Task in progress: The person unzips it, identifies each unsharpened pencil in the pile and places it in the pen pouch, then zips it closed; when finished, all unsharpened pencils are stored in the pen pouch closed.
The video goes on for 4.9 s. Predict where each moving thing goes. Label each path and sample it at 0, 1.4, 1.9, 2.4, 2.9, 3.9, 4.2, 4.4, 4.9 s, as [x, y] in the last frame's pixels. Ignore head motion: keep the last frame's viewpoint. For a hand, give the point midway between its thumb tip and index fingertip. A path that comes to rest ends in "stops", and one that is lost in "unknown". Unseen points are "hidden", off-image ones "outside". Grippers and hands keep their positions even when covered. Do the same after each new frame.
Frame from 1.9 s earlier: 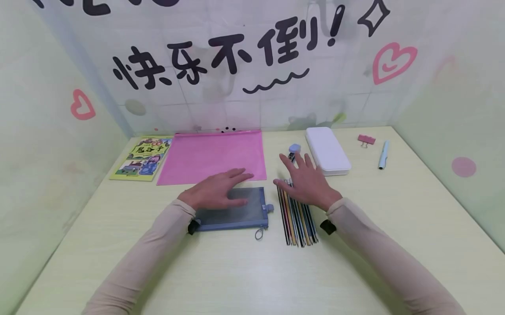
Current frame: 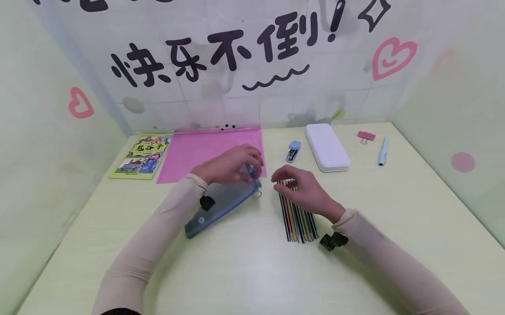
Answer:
blue mesh pen pouch: [224, 201] [234, 208] [233, 198] [226, 189] [224, 192] [230, 201] [223, 203] [220, 203] [220, 200]
left hand: [258, 182] [253, 156] [241, 145] [224, 135] [220, 139] [232, 180] stops
right hand: [275, 183] [255, 178] [252, 194] [252, 218] [256, 221] [256, 230] [270, 211] [279, 205] [277, 206]

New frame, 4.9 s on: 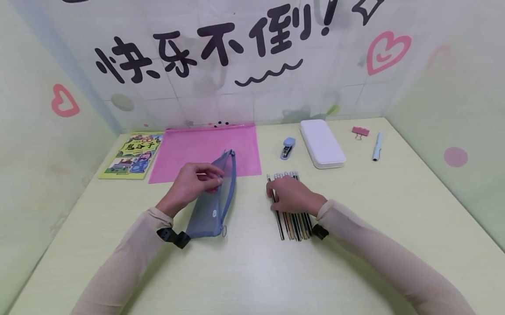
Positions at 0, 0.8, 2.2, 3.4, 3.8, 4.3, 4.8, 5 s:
blue mesh pen pouch: [213, 200] [221, 202] [226, 198] stops
black unsharpened pencil: [276, 208] [265, 202] [235, 184] hidden hidden hidden hidden hidden
red sharpened pencil: [284, 217] [284, 217] [284, 217] [284, 217] [277, 209] stops
right hand: [272, 205] [258, 196] [232, 181] [277, 200] [272, 205] [271, 206] [277, 203] [286, 200]

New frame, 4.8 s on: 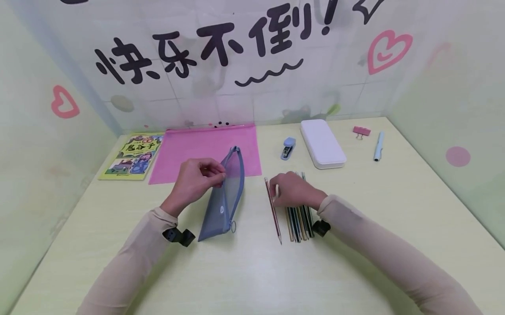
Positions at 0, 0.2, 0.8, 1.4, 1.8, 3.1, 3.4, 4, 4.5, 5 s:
yellow unsharpened pencil: [286, 213] [286, 213] [282, 211] [270, 191] [248, 172] hidden hidden hidden hidden hidden
teal sharpened pencil: hidden hidden [289, 210] [289, 210] [289, 210] [289, 210] [289, 210] [283, 208] [278, 207] [278, 207]
black unsharpened pencil: hidden hidden hidden hidden hidden [293, 210] [293, 210] [289, 212] [288, 215] [279, 198]
right hand: [277, 203] [287, 201] [281, 204] [266, 188] [246, 168] [283, 191] [291, 200] [288, 203] [285, 206] [275, 189]

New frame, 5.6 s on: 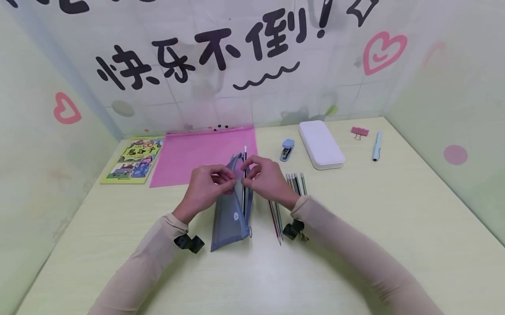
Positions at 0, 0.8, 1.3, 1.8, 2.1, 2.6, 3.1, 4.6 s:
teal sharpened pencil: [294, 212] [294, 212] [294, 212] [293, 207] [282, 212] stops
yellow unsharpened pencil: [298, 212] [298, 212] [298, 212] [298, 212] [294, 211] [291, 212] [272, 193] hidden
right hand: [242, 176] [264, 179] [298, 196] [295, 203] [289, 207] [288, 205] [269, 188] [269, 184]

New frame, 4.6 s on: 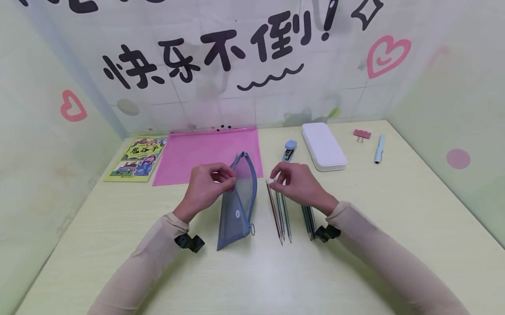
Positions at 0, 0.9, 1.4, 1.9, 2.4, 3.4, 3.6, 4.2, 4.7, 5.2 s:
black unsharpened pencil: [309, 213] [309, 213] [312, 209] [309, 210] [268, 184] hidden hidden hidden hidden hidden
teal sharpened pencil: [312, 213] [312, 213] [327, 212] [323, 203] stops
left hand: [236, 180] [237, 181] [236, 181] [237, 181] [237, 181] [238, 180] [237, 179] [234, 177] [231, 200] [238, 232]
right hand: [272, 184] [302, 200] [309, 199] [305, 204] [265, 179] [253, 188] [256, 201] [249, 228] [244, 217] [242, 216]

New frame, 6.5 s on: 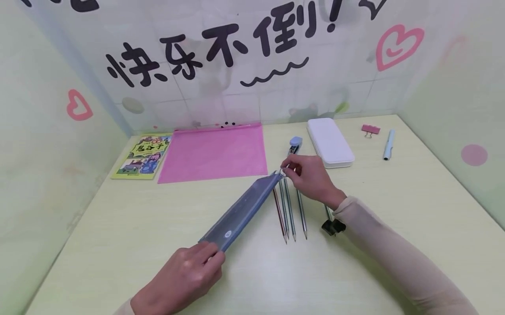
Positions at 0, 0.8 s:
blue mesh pen pouch: [241, 213] [224, 208]
left hand: [220, 264] [179, 229]
right hand: [284, 171] [274, 225]

